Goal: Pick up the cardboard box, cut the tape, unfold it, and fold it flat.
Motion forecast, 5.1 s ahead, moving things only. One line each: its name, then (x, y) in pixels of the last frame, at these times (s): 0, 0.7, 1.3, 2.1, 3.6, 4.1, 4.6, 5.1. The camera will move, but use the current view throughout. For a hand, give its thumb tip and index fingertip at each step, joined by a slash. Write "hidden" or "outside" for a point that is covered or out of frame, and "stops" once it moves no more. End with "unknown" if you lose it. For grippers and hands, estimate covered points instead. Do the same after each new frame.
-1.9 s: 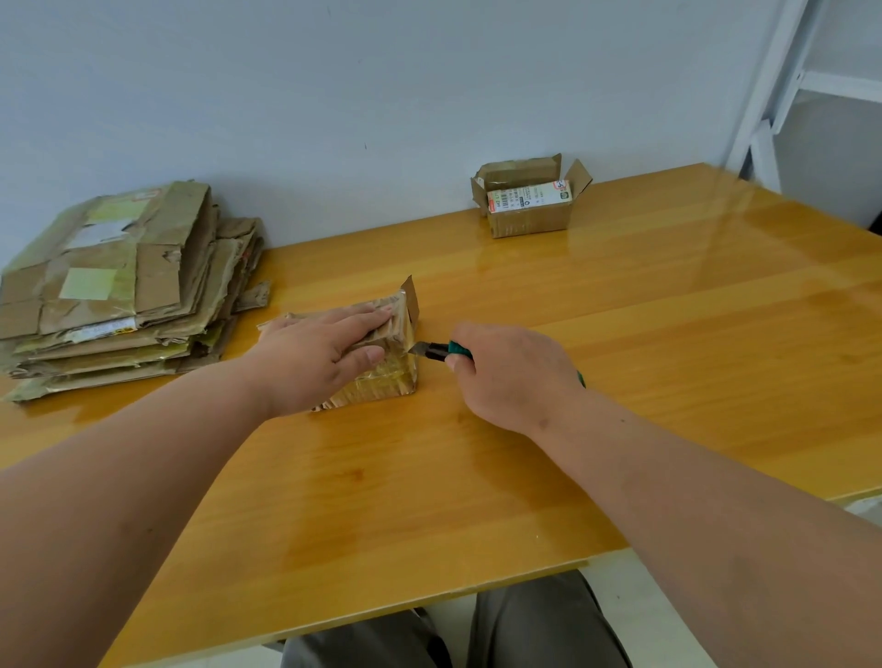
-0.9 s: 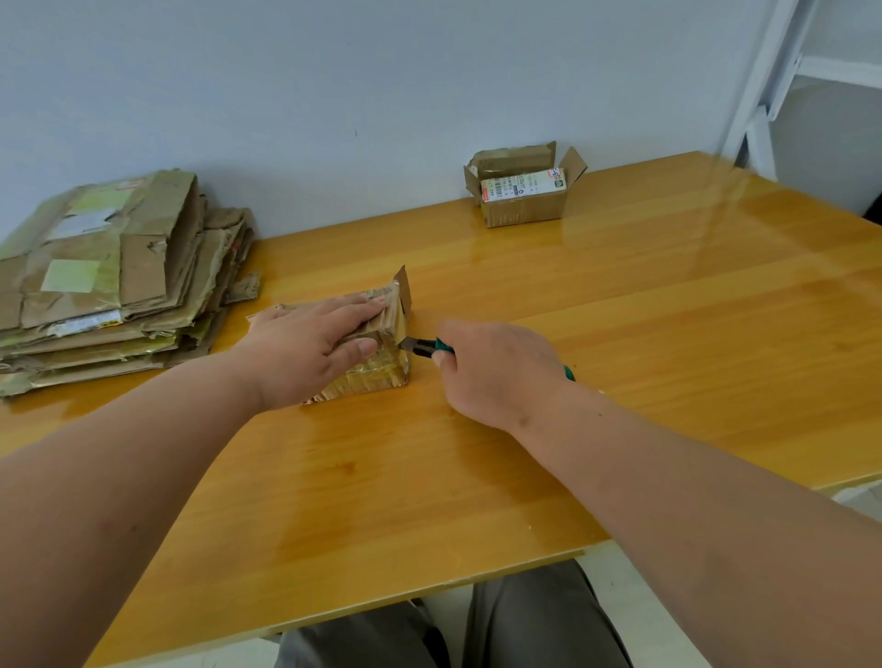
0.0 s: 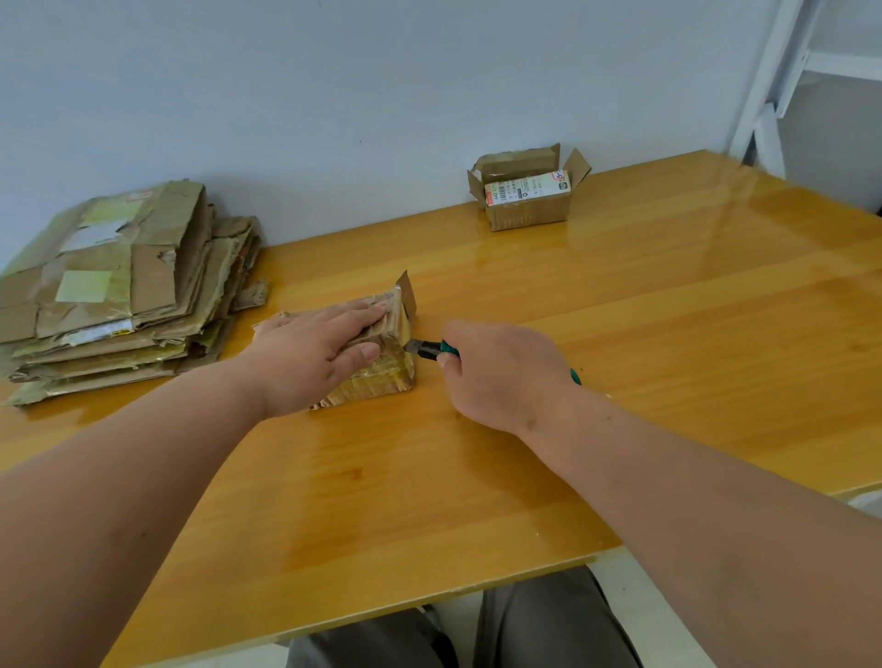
green utility knife: (491, 361) (494, 377) (491, 370) (501, 375) (465, 407) (423, 415) (382, 438) (417, 435)
left hand: (376, 343)/(387, 303) (376, 344)/(388, 304) (378, 345)/(390, 305) (377, 345)/(386, 301) (347, 337)/(361, 308) stops
right hand: (445, 344)/(457, 360) (451, 371)/(460, 386) (443, 358)/(460, 375) (460, 373)/(464, 386) (445, 360)/(439, 361) (426, 379)/(418, 371) (392, 391)/(382, 395) (406, 389)/(396, 395)

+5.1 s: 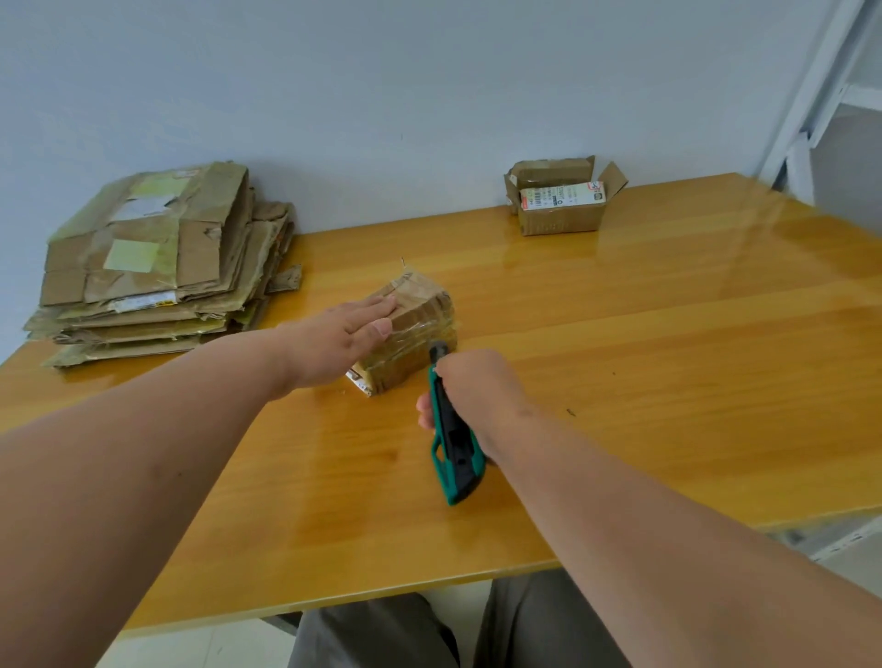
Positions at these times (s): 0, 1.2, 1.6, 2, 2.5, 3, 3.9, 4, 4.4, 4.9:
small taped cardboard box: (395, 332) (391, 323) (388, 328) (383, 322) (398, 314) stops
green utility knife: (452, 424) (457, 442) (491, 439) (470, 367) (476, 336) (472, 334) (474, 338) (474, 337) (469, 332) (464, 336)
left hand: (393, 323)/(399, 296) (400, 308)/(391, 295) (394, 339)/(396, 308) (396, 337)/(396, 300) (425, 316)/(415, 288) (427, 317)/(420, 297) (420, 313)/(415, 284) stops
right hand: (445, 378)/(433, 384) (423, 397)/(422, 420) (450, 388)/(461, 401) (452, 354)/(473, 383) (468, 327)/(477, 360) (466, 330)/(469, 357) (465, 333)/(475, 363) (465, 332)/(477, 363) (463, 329)/(468, 359) (461, 344)/(467, 362)

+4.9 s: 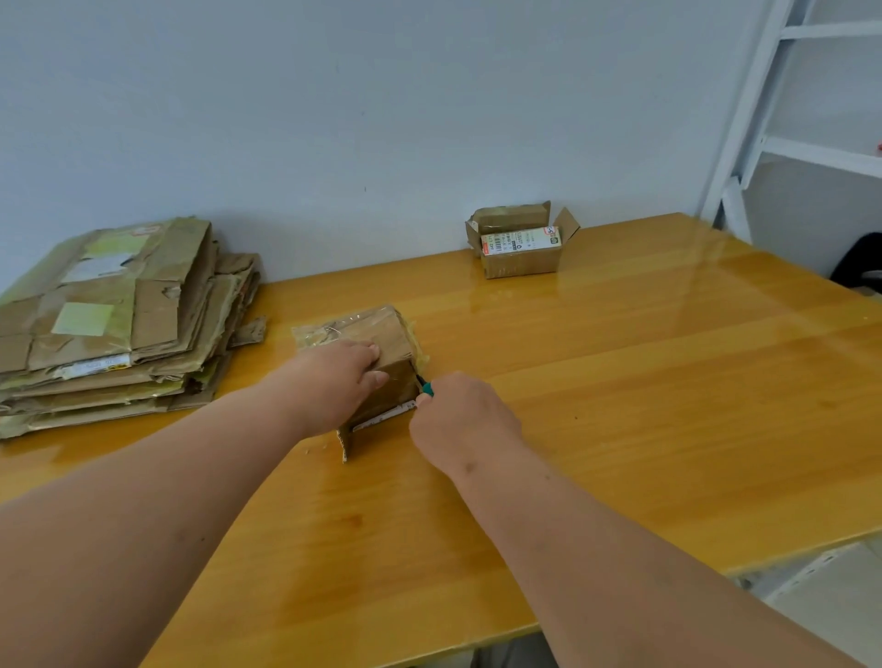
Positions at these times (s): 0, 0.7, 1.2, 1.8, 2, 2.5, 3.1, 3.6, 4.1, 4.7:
green utility knife: (427, 390) (428, 390) (430, 390) (427, 387) (425, 390) (484, 457) (469, 432) (470, 451) (489, 434) (504, 385)
left hand: (386, 365)/(382, 339) (387, 365)/(380, 336) (380, 362)/(375, 335) (381, 362)/(376, 335) (383, 363)/(380, 339) (362, 374)/(395, 326) (389, 371)/(400, 332) (386, 375)/(401, 332) (366, 380)/(401, 344) (363, 417)/(361, 342)
right hand: (424, 397)/(430, 416) (425, 396)/(431, 411) (424, 388)/(431, 415) (424, 392)/(431, 412) (424, 401)/(427, 415) (454, 401)/(455, 419) (440, 387)/(421, 375) (440, 407)/(411, 403) (459, 398)/(445, 410) (511, 388)/(497, 371)

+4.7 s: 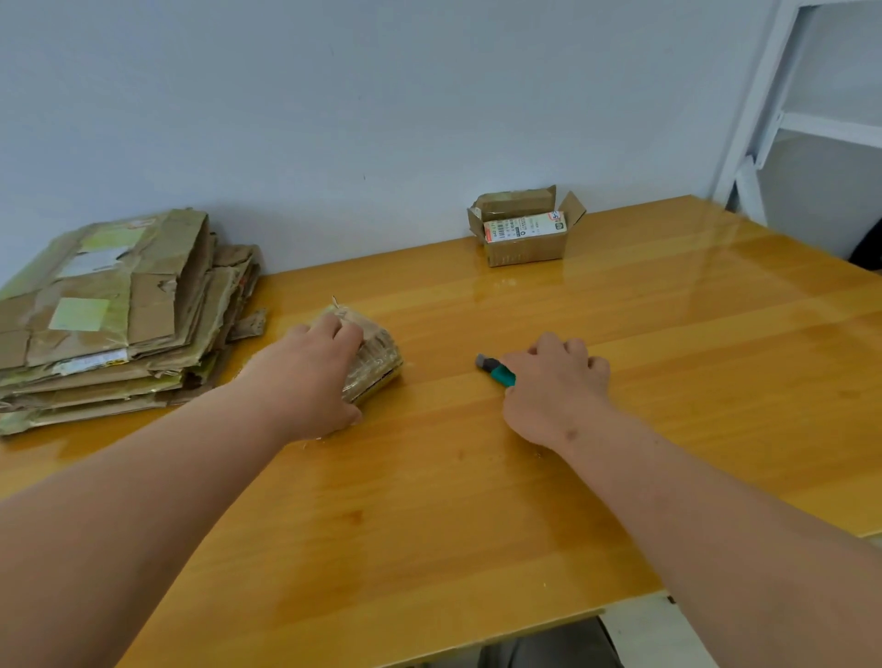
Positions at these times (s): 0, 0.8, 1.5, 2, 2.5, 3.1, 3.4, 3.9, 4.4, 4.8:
small taped cardboard box: (347, 365) (327, 378) (343, 362) (348, 374) (358, 387) (366, 401) (367, 400) (372, 407) stops
green utility knife: (507, 377) (554, 395) stops
left hand: (363, 412)/(360, 335) (326, 357)/(329, 366) (328, 376)/(291, 331) (311, 416)/(296, 354) (284, 414)/(330, 381) (354, 415)/(340, 419) (357, 391)/(344, 352) (368, 390)/(358, 353) (361, 394)/(351, 356) (361, 392)/(355, 358)
right hand: (514, 380)/(501, 362) (366, 375)/(399, 336) (415, 367)/(391, 350) (414, 383)/(409, 350) (454, 373)/(439, 366) (403, 408)/(391, 370) (380, 389)/(391, 361) (366, 395)/(383, 349) (367, 397)/(386, 348) (365, 396)/(391, 349)

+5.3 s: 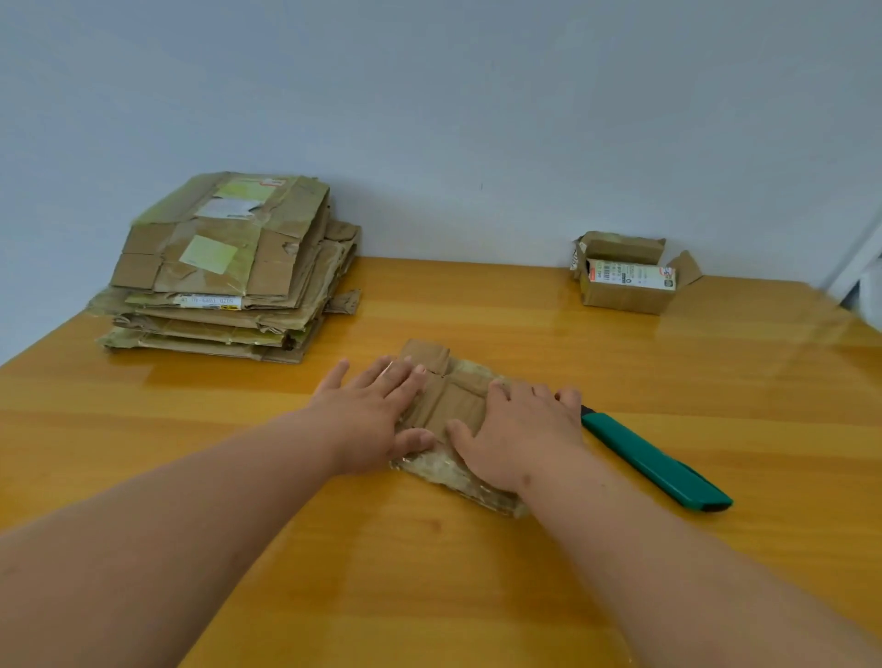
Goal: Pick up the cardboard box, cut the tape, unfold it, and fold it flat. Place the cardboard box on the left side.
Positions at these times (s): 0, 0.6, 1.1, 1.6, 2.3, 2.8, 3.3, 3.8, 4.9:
small taped cardboard box: (455, 424) (436, 427) (442, 429) (447, 403) (409, 310) (413, 289) stops
small cardboard box with white label: (630, 285) (630, 285) (630, 285) (630, 285) (630, 285) (630, 285) (630, 285) (624, 295) (472, 414)
left hand: (435, 429)/(425, 365) (466, 455)/(428, 375) (452, 464)/(448, 399) (418, 461)/(422, 399) (392, 331)/(386, 334) (430, 308)/(422, 281) (531, 304)/(525, 269) (549, 313)/(550, 274) (421, 391)/(429, 392)
right hand: (453, 414)/(493, 388) (456, 434)/(460, 387) (456, 488)/(455, 408) (448, 440)/(467, 395) (433, 335)/(426, 327) (464, 312)/(458, 288) (608, 305)/(604, 258) (608, 311)/(604, 278) (452, 439)/(456, 385)

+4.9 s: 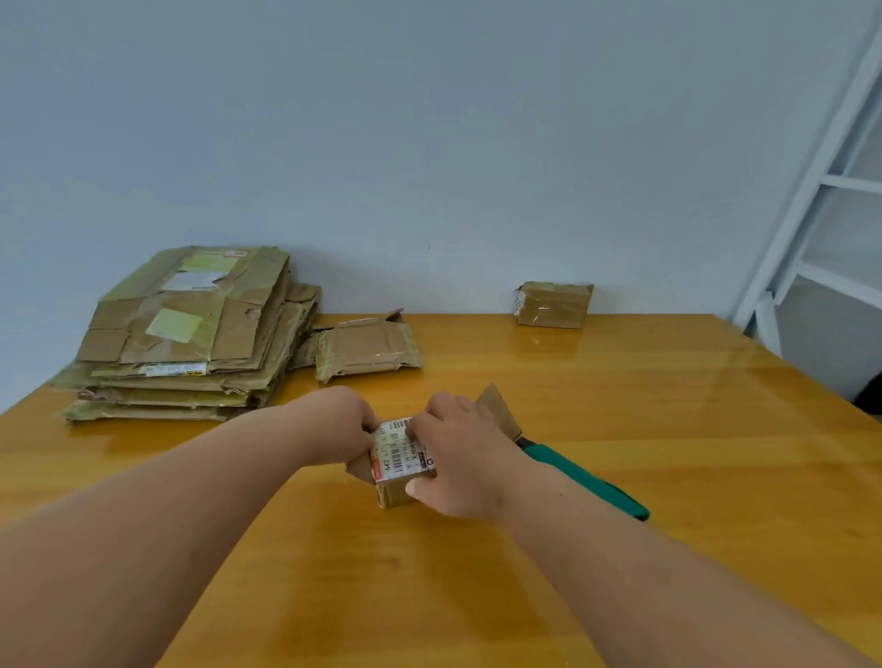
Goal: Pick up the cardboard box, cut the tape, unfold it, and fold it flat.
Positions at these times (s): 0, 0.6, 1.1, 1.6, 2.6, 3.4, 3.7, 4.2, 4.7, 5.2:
green utility knife: (582, 478) (582, 478) (582, 478) (582, 478) (582, 478) (566, 470) (562, 471) (555, 505) (548, 513) (588, 523)
small cardboard box with white label: (425, 455) (418, 458) (420, 453) (440, 442) (445, 454) (435, 470) stops
left hand: (377, 438)/(385, 438) (401, 404)/(374, 433) (386, 399)/(369, 424) (376, 392)/(371, 415) (449, 451)/(420, 394) (451, 510)/(473, 420) (452, 507)/(471, 423) (456, 507)/(470, 424) (455, 509)/(471, 422) (453, 513)/(457, 412)
right hand: (406, 479)/(408, 429) (428, 471)/(451, 441) (454, 456)/(454, 445) (471, 427)/(479, 427) (500, 402)/(496, 401) (560, 470)/(559, 463) (531, 466)/(544, 449) (532, 457)/(530, 482) (520, 463)/(517, 490) (547, 480)/(550, 519)

